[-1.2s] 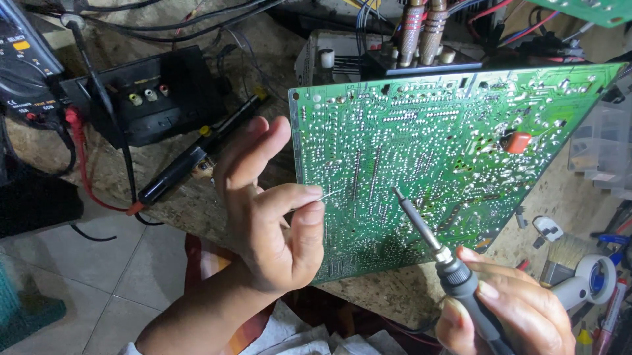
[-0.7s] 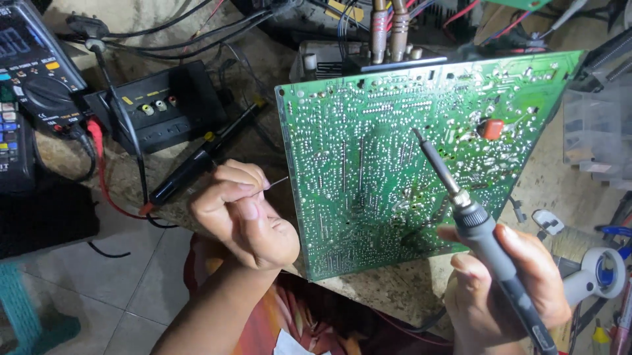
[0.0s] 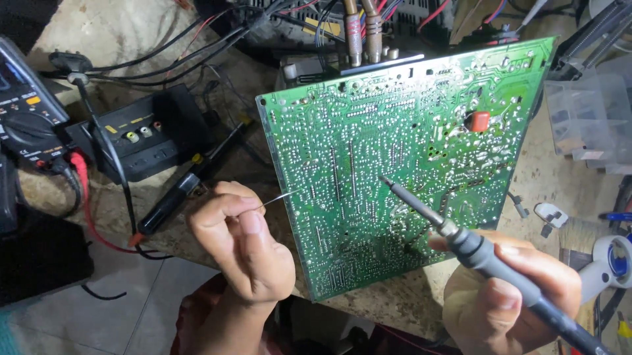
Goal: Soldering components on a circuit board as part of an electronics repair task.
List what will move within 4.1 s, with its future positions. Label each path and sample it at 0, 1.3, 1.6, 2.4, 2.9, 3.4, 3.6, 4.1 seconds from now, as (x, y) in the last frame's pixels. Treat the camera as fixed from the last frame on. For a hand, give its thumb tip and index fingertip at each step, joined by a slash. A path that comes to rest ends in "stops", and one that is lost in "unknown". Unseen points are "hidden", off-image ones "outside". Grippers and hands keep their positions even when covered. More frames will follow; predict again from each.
grey-handled soldering iron: (472, 248) (436, 245) stops
thin silver solder wire: (278, 198) (332, 183) stops
left hand: (253, 218)/(252, 209) (313, 204)/(312, 190) stops
right hand: (504, 288)/(510, 252) (451, 268)/(461, 242) stops

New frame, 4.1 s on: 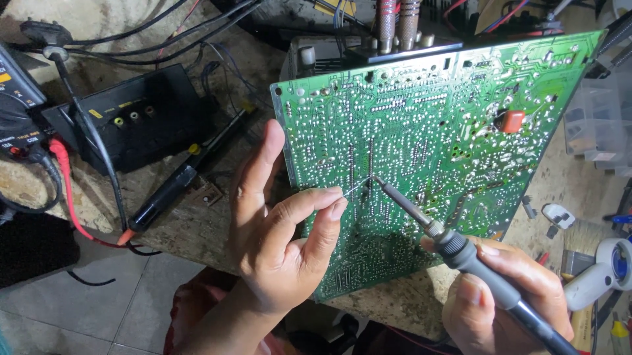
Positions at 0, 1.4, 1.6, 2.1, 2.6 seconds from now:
grey-handled soldering iron: (458, 251) (460, 249) (466, 243) stops
right hand: (472, 279)/(487, 251) (474, 275)/(486, 250) (487, 269)/(496, 245) stops

